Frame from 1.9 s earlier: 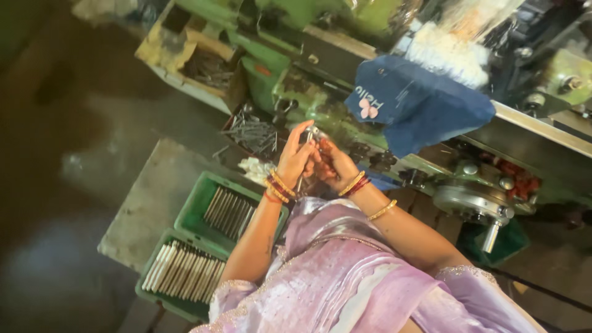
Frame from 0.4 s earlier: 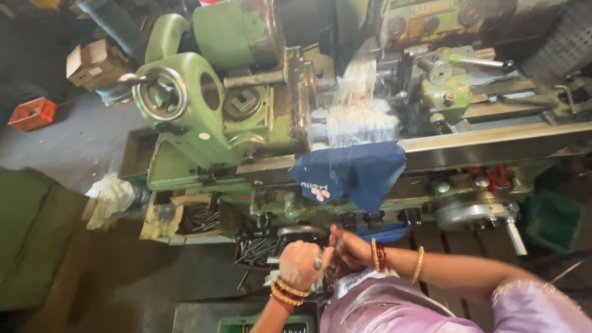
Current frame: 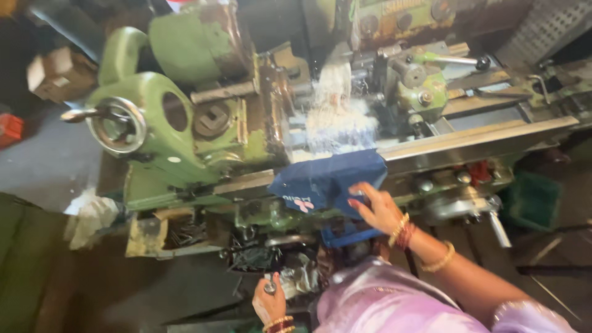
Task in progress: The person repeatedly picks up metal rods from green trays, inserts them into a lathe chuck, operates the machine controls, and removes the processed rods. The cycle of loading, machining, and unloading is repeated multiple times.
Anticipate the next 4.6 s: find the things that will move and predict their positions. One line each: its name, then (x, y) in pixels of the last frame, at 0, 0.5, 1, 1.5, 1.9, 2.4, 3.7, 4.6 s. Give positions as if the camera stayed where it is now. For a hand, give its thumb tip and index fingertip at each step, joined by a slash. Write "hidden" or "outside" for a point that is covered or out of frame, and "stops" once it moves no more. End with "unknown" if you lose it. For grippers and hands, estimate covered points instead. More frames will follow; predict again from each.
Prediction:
steel rod: (271, 280) (280, 258) (300, 216) (346, 92) (345, 92) (348, 89) (351, 89) (339, 97)
small metal clamp ring: (269, 288) (279, 261) (298, 228) (315, 135) (325, 83) (325, 81) (328, 78) (317, 89)
left hand: (277, 272)/(272, 286) (285, 249)/(279, 264) (307, 215)/(298, 229) (338, 60)/(337, 67) (330, 78)/(329, 86) (328, 79)/(325, 87) (331, 74)/(335, 78) (318, 83)/(322, 90)
right hand: (353, 204)/(354, 191) (354, 174)/(354, 157) (425, 138)/(421, 130) (481, 52)/(480, 39) (480, 74)/(472, 63) (482, 79)/(475, 68) (481, 71)/(472, 69) (480, 67)/(480, 64)

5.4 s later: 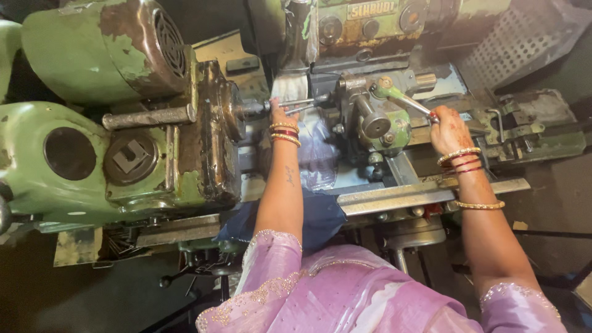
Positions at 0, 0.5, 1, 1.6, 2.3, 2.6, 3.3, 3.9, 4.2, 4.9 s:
steel rod: (298, 110) (296, 110) (245, 149) (155, 221) (210, 330) outside outside outside hidden hidden
small metal clamp ring: hidden hidden hidden (153, 210) (213, 312) (223, 324) (241, 254) (267, 238) (270, 231) (264, 233)
small hex key: hidden hidden hidden hidden (234, 272) (237, 301) (262, 237) (286, 223) (289, 217) (282, 218)
left hand: (269, 93)/(276, 93) (263, 93)/(274, 90) (316, 120)/(310, 121) (164, 208)/(154, 203) (225, 296)/(212, 294) (227, 318)/(219, 312) outside outside outside outside
right hand: (435, 120)/(435, 115) (437, 119)/(433, 99) (554, 170)/(553, 169) (408, 222)/(404, 214) (232, 276)/(231, 277) (234, 298)/(240, 307) (264, 237)/(266, 236) (288, 223)/(292, 224) (290, 217)/(293, 218) (285, 217)/(287, 221)

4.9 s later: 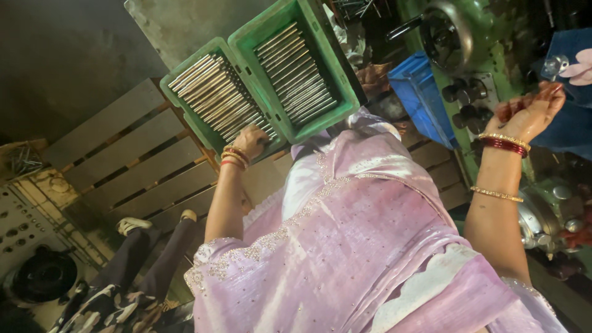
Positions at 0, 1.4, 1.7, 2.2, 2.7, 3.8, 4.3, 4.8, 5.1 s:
steel rod: (259, 139) (420, 76) (418, 53) (418, 81) hidden outside outside outside outside
small metal clamp ring: (555, 66) (458, 32) (434, 53) (424, 85) hidden outside outside outside outside
small hex key: (554, 80) (473, 47) (441, 53) hidden hidden hidden hidden hidden hidden
left hand: (264, 141)/(269, 135) (461, 42)/(463, 29) (450, 61)/(456, 36) (445, 84)/(424, 79) unknown
right hand: (559, 85)/(547, 88) (486, 53)/(485, 49) (448, 52)/(432, 69) (443, 73)/(425, 94) (525, 137)/(515, 138) outside outside outside outside

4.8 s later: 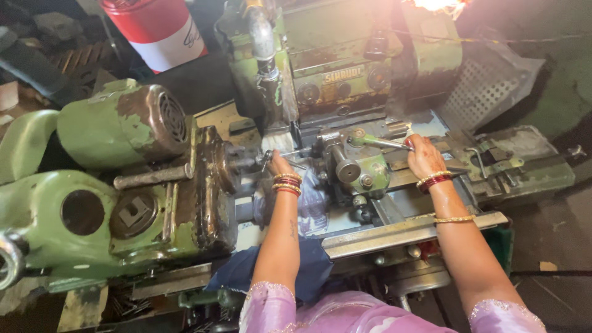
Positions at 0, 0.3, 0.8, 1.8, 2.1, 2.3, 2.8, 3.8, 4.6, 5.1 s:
steel rod: (294, 153) (294, 153) (294, 153) (294, 153) (291, 163) (289, 169) (287, 165) hidden (188, 237) outside
steel rod: (290, 164) (292, 162) (292, 160) (289, 161) (289, 161) (284, 160) (283, 153) (281, 155) (281, 155) hidden
small metal clamp ring: (259, 157) (259, 157) (259, 157) (259, 157) hidden hidden hidden hidden (173, 243) outside
left hand: (273, 146)/(279, 150) (273, 145)/(276, 150) (274, 144)/(272, 151) (273, 139)/(277, 145) (270, 145)/(273, 150) (263, 147)/(267, 152) (257, 147)/(268, 147) (292, 153)/(290, 159) (190, 248)/(178, 241) outside/(231, 330)
right hand: (414, 149)/(409, 142) (416, 149)/(410, 142) (418, 148)/(412, 141) (412, 148)/(407, 151) (410, 151)/(408, 145) (414, 144)/(412, 139) (408, 160)/(408, 156) (517, 170)/(518, 149) (412, 264)/(413, 260) (256, 322)/(255, 325)

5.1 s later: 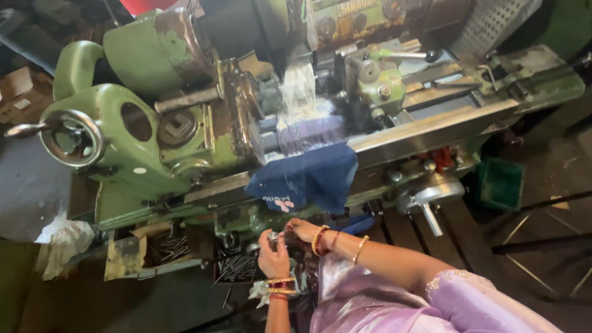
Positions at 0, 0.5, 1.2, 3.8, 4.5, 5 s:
steel rod: (274, 240) (255, 281) (261, 277) hidden hidden hidden
steel rod: hidden hidden hidden hidden (281, 263) (263, 267)
small metal clamp ring: (274, 237) (283, 277) (262, 272) (302, 214) (277, 236) (263, 260)
small hex key: (286, 229) (288, 271) (269, 259) (310, 215) (287, 240) (271, 253)
left hand: (278, 235)/(267, 232) (283, 274)/(271, 273) (266, 271)/(256, 266) (236, 325)/(225, 320) (279, 242)/(276, 230) (263, 257)/(254, 254)
right hand: (288, 228)/(287, 232) (285, 269)/(289, 275) (270, 259)/(269, 267) (312, 211)/(313, 219) (287, 235)/(288, 241) (265, 248)/(267, 254)

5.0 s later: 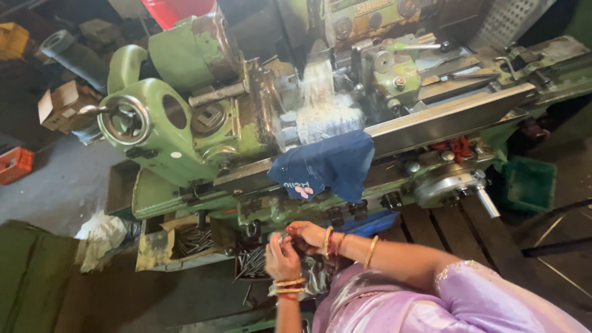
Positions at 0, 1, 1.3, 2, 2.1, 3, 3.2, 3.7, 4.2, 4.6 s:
steel rod: hidden (324, 74) (324, 74) (324, 74) (324, 74) (324, 74) (324, 74) (324, 74) (326, 82) (327, 89)
steel rod: (285, 246) (273, 264) (300, 251) hidden hidden (331, 87) (331, 86) (334, 85) (327, 89) (324, 84)
small metal clamp ring: (285, 240) (272, 269) (299, 253) (312, 82) (315, 84) (311, 81) (310, 80) (313, 79) (308, 88) (305, 88)
left hand: (285, 237)/(277, 233) (281, 254)/(274, 269) (308, 237)/(300, 250) (321, 66)/(326, 75) (318, 71)/(323, 78) (314, 68)/(310, 81) (314, 70)/(312, 80) (316, 66)/(321, 75) (307, 73)/(310, 84) (303, 75)/(313, 81)
right hand: (287, 229)/(289, 235) (330, 214)/(329, 218) (347, 194)/(347, 198) (436, 44)/(436, 40) (437, 47)/(436, 44) (446, 53)/(439, 47) (446, 52)/(439, 46) (445, 50)/(438, 46) (446, 52)/(444, 49) (443, 54)/(443, 51)

